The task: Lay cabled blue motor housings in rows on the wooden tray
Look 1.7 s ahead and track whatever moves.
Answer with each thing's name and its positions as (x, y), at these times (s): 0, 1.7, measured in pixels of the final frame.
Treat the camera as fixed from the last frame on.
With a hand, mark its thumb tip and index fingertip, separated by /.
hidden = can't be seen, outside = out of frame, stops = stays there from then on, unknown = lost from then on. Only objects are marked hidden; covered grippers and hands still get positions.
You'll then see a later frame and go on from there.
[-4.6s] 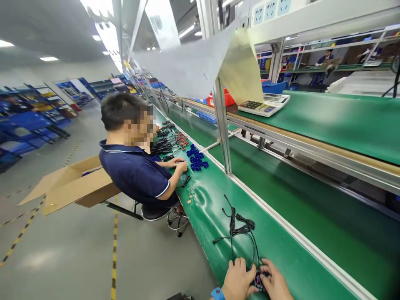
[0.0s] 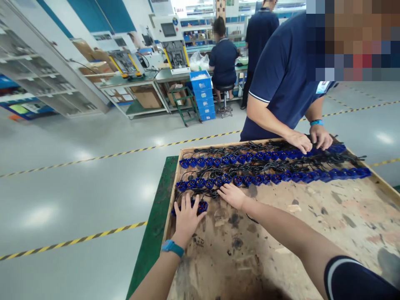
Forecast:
left hand: (204, 212)/(198, 196) outside/(376, 273)
right hand: (223, 196)/(218, 192) outside

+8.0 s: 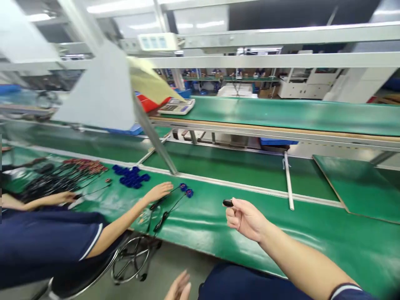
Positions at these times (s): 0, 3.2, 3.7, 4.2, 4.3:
small black part: (228, 203) (229, 195) hidden hidden hidden
left hand: (183, 266)/(182, 260) (144, 222)/(149, 225) (161, 267)/(159, 264) (153, 228)/(151, 221) (156, 224)/(152, 214)
right hand: (232, 201)/(228, 207) (230, 196)/(232, 197) unknown

